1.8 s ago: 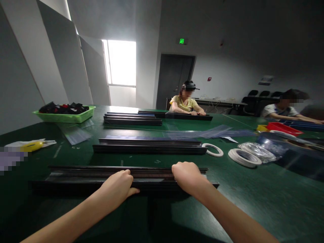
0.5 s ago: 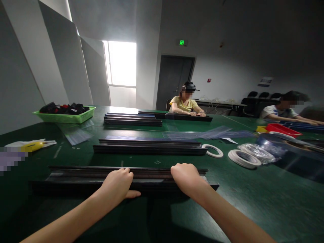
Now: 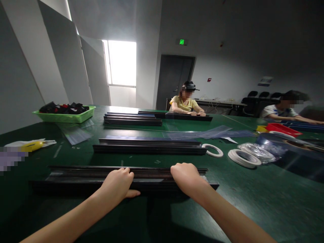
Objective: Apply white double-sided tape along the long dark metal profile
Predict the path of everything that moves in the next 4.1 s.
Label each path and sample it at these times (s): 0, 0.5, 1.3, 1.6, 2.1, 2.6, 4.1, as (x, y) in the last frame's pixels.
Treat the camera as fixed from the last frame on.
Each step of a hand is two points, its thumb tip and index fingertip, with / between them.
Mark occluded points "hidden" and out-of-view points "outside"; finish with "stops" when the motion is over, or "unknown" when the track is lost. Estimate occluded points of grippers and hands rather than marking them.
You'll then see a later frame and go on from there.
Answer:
long dark metal profile: (127, 181) (126, 181) (126, 181) (121, 181) stops
left hand: (138, 190)/(131, 181) (140, 192)/(134, 181) (145, 187)/(144, 183) (139, 188)/(138, 187) (136, 190)/(127, 183) (138, 192)/(133, 180) (139, 194)/(134, 181)

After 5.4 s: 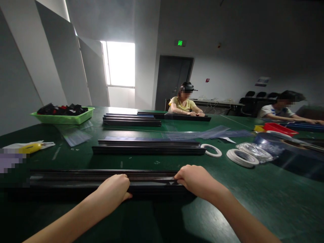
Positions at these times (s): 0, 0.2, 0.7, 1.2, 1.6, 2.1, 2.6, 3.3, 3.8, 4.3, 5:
left hand: (132, 194)/(130, 191) (135, 195)/(130, 189) (137, 199)/(130, 186) (137, 201)/(137, 181) (139, 196)/(131, 185) (139, 198)/(135, 185) (146, 193)/(143, 189) (142, 192)/(137, 195) (141, 194)/(135, 187) (142, 194)/(134, 187) (143, 196)/(143, 189)
right hand: (180, 180)/(177, 182) (178, 178)/(177, 182) (176, 178)/(178, 183) (176, 178)/(178, 183) (176, 178)/(178, 183) (176, 178)/(178, 183) (177, 179)/(178, 183) (185, 179)/(182, 183) (186, 181)/(185, 186) stops

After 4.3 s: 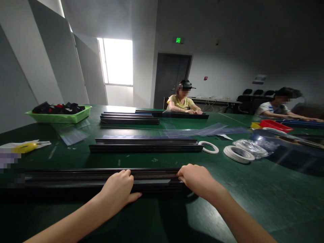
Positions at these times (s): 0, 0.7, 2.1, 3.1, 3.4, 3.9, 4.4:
left hand: (140, 191)/(132, 184) (140, 192)/(141, 186) (141, 192)/(139, 190) (136, 193)/(127, 187) (135, 196)/(133, 182) (136, 197)/(135, 181) (141, 193)/(140, 187)

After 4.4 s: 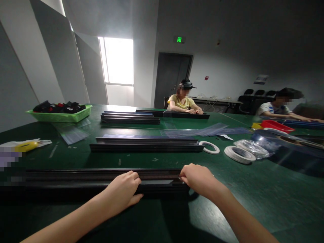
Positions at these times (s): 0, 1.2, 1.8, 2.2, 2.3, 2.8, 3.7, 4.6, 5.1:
left hand: (142, 193)/(141, 187) (142, 193)/(135, 184) (144, 197)/(142, 178) (143, 194)/(142, 179) (143, 194)/(141, 179) (142, 194)/(141, 180) (143, 195)/(143, 178) (148, 207)/(141, 189) (150, 206)/(149, 181)
right hand: (185, 177)/(185, 182) (185, 177)/(185, 182) (185, 178)/(185, 182) (186, 174)/(182, 176) (184, 172)/(182, 175) (188, 172)/(189, 169) (190, 176)/(180, 171) stops

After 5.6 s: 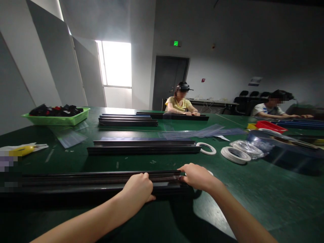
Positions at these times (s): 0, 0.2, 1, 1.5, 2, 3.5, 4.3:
thin white double-sided tape roll: (206, 175) (204, 175) (200, 174) (199, 173) stops
left hand: (154, 199)/(146, 190) (153, 198)/(148, 192) (144, 197)/(139, 196) (144, 202)/(140, 191) (146, 211)/(149, 181) (172, 209)/(161, 192) (175, 211)/(168, 186)
right hand: (183, 178)/(179, 174) (183, 176)/(178, 175) (179, 180)/(172, 176) (179, 179)/(172, 176) (179, 180)/(172, 176) (180, 179)/(175, 179) (180, 179)/(175, 179)

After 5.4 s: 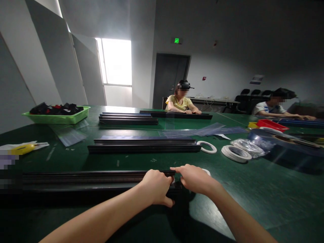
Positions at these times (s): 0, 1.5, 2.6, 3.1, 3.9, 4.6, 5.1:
long dark metal profile: (85, 188) (79, 188) (92, 186) (104, 185) (130, 187) stops
thin white double-sided tape roll: (204, 173) (178, 160) stops
left hand: (175, 207)/(169, 183) (143, 194)/(135, 190) (140, 191)/(134, 188) (140, 191)/(134, 189) (140, 193)/(133, 190) stops
right hand: (185, 178)/(171, 168) (157, 197)/(165, 193) (170, 196)/(176, 194) (155, 192)/(161, 195) (154, 193)/(156, 196) (152, 194)/(155, 196) (153, 196)/(155, 197)

